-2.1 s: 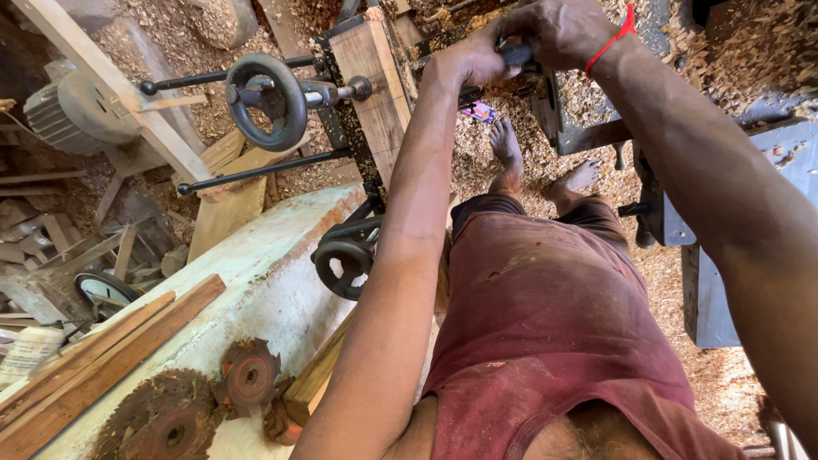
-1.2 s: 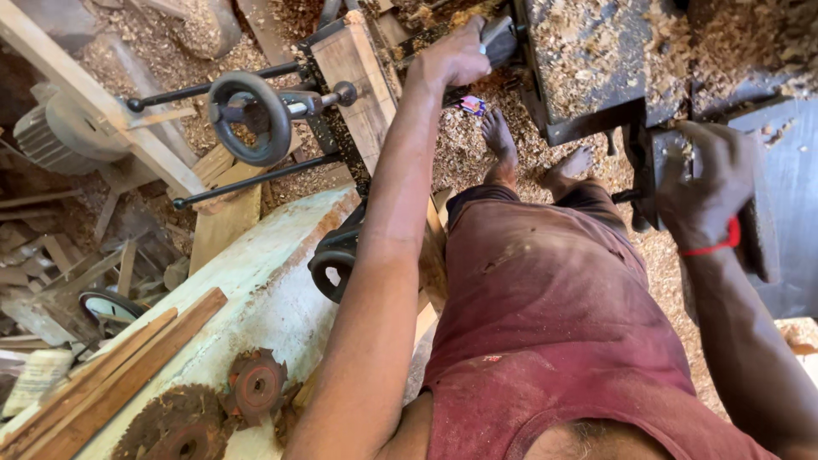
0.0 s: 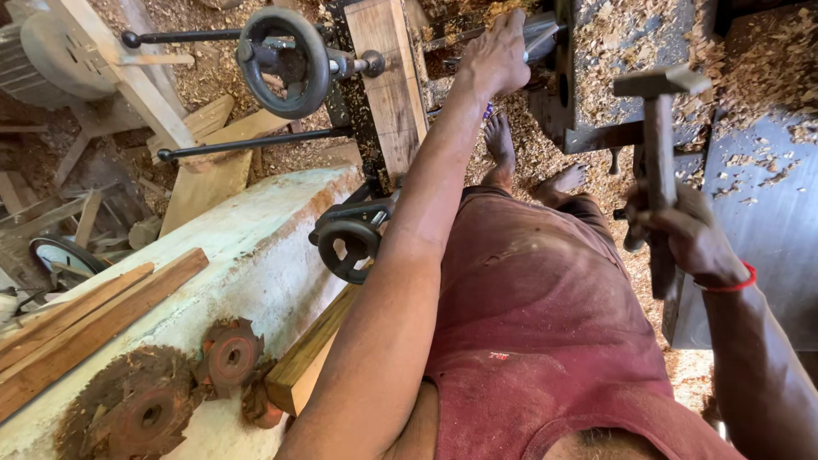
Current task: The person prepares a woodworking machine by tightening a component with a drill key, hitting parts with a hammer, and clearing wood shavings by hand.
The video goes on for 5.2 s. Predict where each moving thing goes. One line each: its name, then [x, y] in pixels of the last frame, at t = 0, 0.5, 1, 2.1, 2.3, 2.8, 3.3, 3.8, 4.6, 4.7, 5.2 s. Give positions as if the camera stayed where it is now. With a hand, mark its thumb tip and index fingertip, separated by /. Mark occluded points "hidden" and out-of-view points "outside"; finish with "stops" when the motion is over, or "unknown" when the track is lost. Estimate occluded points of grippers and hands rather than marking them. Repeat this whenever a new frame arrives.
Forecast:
hammer with wooden handle: [660, 166] [606, 88] [608, 91] [662, 139] [627, 148] [667, 225] [736, 225] [608, 116] [717, 87] [723, 83] [724, 84]
metal drill chuck key: [538, 38] [539, 48] [535, 42] [542, 56] [538, 56] [532, 55] [519, 45] [527, 46] [541, 38] stops
left hand: [507, 67]/[515, 25] [503, 63]/[516, 8] [505, 61]/[514, 7] [494, 68]/[519, 11] [495, 62]/outside [491, 71]/outside [506, 73]/[507, 12] [504, 71]/[509, 36] [510, 73]/[512, 36] [508, 73]/[511, 36] [507, 71]/[504, 29]
right hand: [648, 211]/[635, 195] [604, 127]/[625, 74] [609, 128]/[613, 75] [619, 136]/[649, 99] [594, 147]/[619, 101] [603, 199]/[636, 159] [627, 189]/[664, 151] [599, 124]/[606, 69] [649, 99]/[678, 33] [646, 99]/[671, 32] [641, 89]/[669, 32]

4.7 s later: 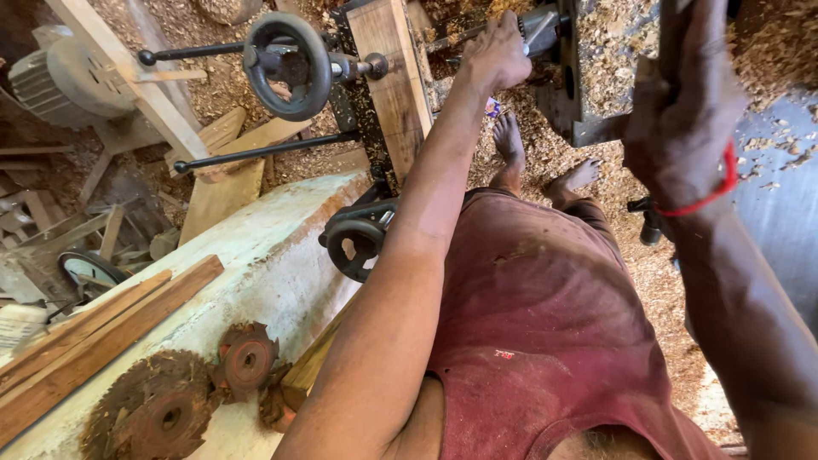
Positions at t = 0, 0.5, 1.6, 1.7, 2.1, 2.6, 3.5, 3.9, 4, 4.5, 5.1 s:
hammer with wooden handle: [674, 38] [672, 33] [625, 51] [668, 64] [655, 59] [640, 128] [714, 289] [757, 279] stops
metal drill chuck key: [537, 33] [533, 31] [533, 32] [536, 32] [532, 25] [528, 29] [498, 29] [507, 23] [510, 19] stops
left hand: [508, 69]/[509, 32] [506, 67]/[502, 26] [507, 62]/[509, 17] [506, 61]/[508, 18] [500, 67]/[499, 29] [501, 58]/[497, 22] [497, 58]/[495, 11] [508, 56]/[507, 20] [508, 57]/[504, 19] [498, 58]/[497, 4] [505, 58]/[505, 33]
right hand: [646, 84]/[666, 14] [639, 75]/[662, 13] [631, 99]/[655, 33] [626, 98]/[644, 35] [643, 113]/[671, 53] [630, 175]/[664, 121] [703, 297]/[734, 280] [732, 301]/[766, 295] [738, 302]/[776, 297] stops

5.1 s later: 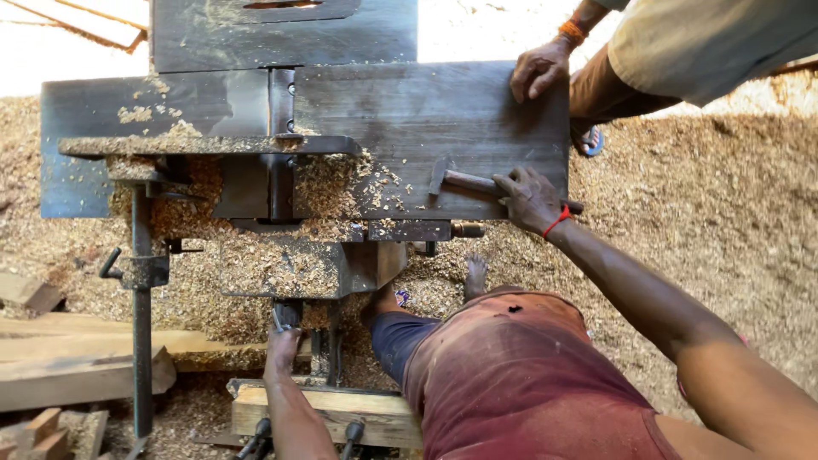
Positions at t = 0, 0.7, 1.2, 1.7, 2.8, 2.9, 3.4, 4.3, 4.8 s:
hammer with wooden handle: [486, 187] [491, 188] [496, 183] [492, 179] [494, 180] [492, 177] [495, 179] [489, 221] [476, 228]
metal drill chuck key: [279, 321] [286, 323] [291, 311] [292, 308] [291, 315] [289, 314] [289, 311] [291, 308] [296, 305]
left hand: [299, 330]/[290, 323] [302, 323]/[286, 309] [301, 335]/[287, 322] [301, 328]/[285, 320] [305, 312]/[275, 321] [307, 313]/[274, 319] [306, 316]/[288, 324] [309, 324]/[287, 321] [311, 318]/[292, 316]
right hand: [502, 201]/[496, 178] [501, 199]/[497, 176] [510, 192]/[506, 177] [508, 194]/[505, 174] [512, 195]/[509, 175] [514, 194]/[511, 175] [513, 195]/[508, 175] [497, 229]/[484, 221] [487, 252]/[489, 251]

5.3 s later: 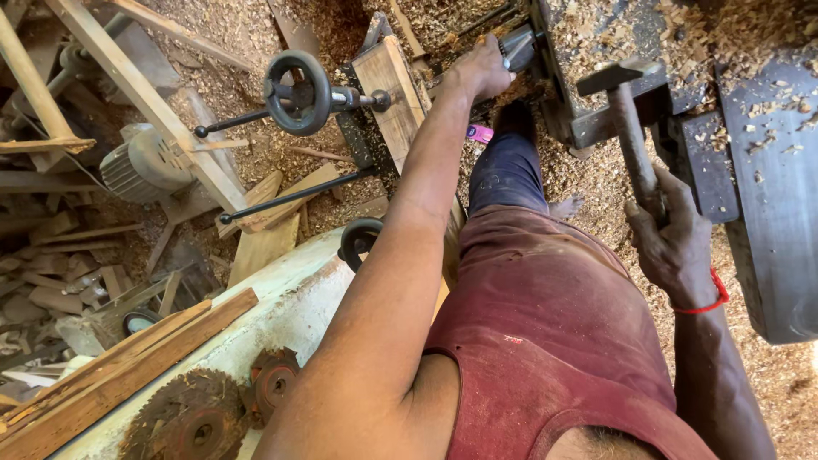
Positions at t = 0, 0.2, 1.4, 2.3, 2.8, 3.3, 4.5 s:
hammer with wooden handle: [634, 151] [611, 139] [597, 81] [648, 78] [605, 72] [612, 132] [594, 121]
metal drill chuck key: [514, 52] [506, 64] [520, 66] [529, 67] [524, 65] [516, 73] [499, 62]
left hand: [495, 80]/[491, 38] [492, 88]/[486, 45] [498, 88]/[489, 48] [497, 90]/[493, 51] [494, 95]/[490, 48] [505, 90]/[492, 54] [514, 67]/[485, 34]
right hand: [632, 206]/[658, 169] [614, 193]/[637, 158] [600, 140]/[627, 98] [621, 123]/[641, 88] [600, 134]/[626, 88] [612, 185]/[640, 140] [601, 176]/[623, 129]

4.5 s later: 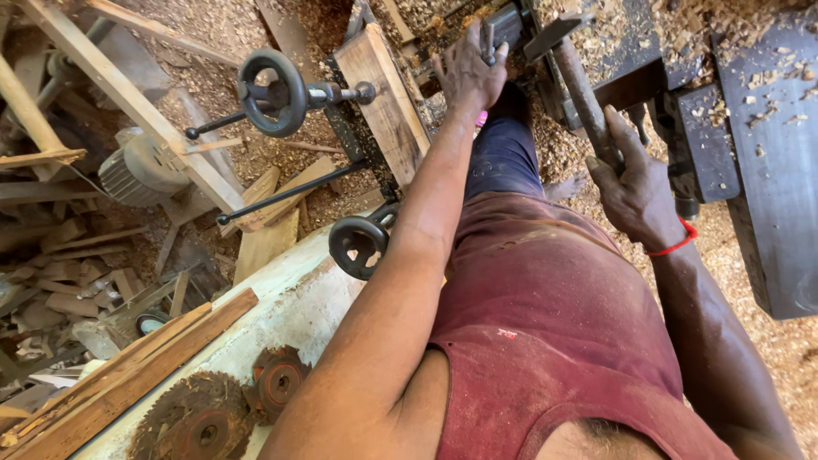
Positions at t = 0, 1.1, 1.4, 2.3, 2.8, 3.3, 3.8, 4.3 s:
hammer with wooden handle: [585, 102] [587, 115] [600, 114] [540, 67] [584, 83] [611, 93] [594, 119] [578, 94]
metal drill chuck key: [489, 42] [489, 34] [492, 32] [499, 44] [490, 33] [494, 37] [499, 56] [497, 43]
left hand: [505, 48]/[474, 14] [508, 44]/[483, 20] [510, 51]/[485, 31] [498, 62]/[481, 34] [508, 49]/[483, 35] [507, 47]/[479, 32] [511, 52]/[476, 25] [511, 52]/[483, 34]
right hand: [595, 161]/[616, 110] [590, 176]/[608, 129] [597, 175]/[620, 127] [566, 122]/[567, 67] [598, 145]/[615, 92] [621, 163]/[644, 111] [605, 176]/[623, 130] [598, 150]/[610, 100]

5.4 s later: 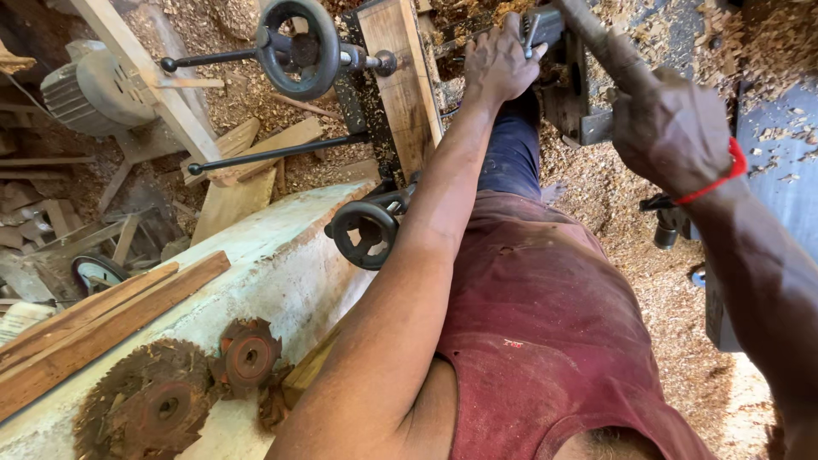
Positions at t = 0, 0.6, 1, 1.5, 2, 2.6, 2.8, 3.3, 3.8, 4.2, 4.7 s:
hammer with wooden handle: [598, 38] [651, 28] [638, 35] [666, 42] [699, 43] [621, 42] [632, 50] [640, 127] [636, 119] [622, 119] [639, 144]
left hand: [540, 47]/[512, 22] [537, 50]/[512, 26] [537, 48]/[510, 21] [534, 53]/[510, 31] [538, 51]/[509, 30] [541, 52]/[513, 30] [533, 60]/[512, 26] [533, 58]/[511, 28] [538, 55]/[510, 14] [535, 50]/[509, 0] [538, 65]/[512, 15]
right hand: [621, 89]/[605, 36] [660, 85]/[666, 15] [650, 95]/[669, 28] [651, 100]/[670, 32] [659, 106]/[685, 38] [628, 123]/[634, 62] [632, 125]/[650, 54] [632, 192]/[669, 136] [629, 191]/[665, 136] [622, 190]/[652, 137] [632, 208]/[667, 161]

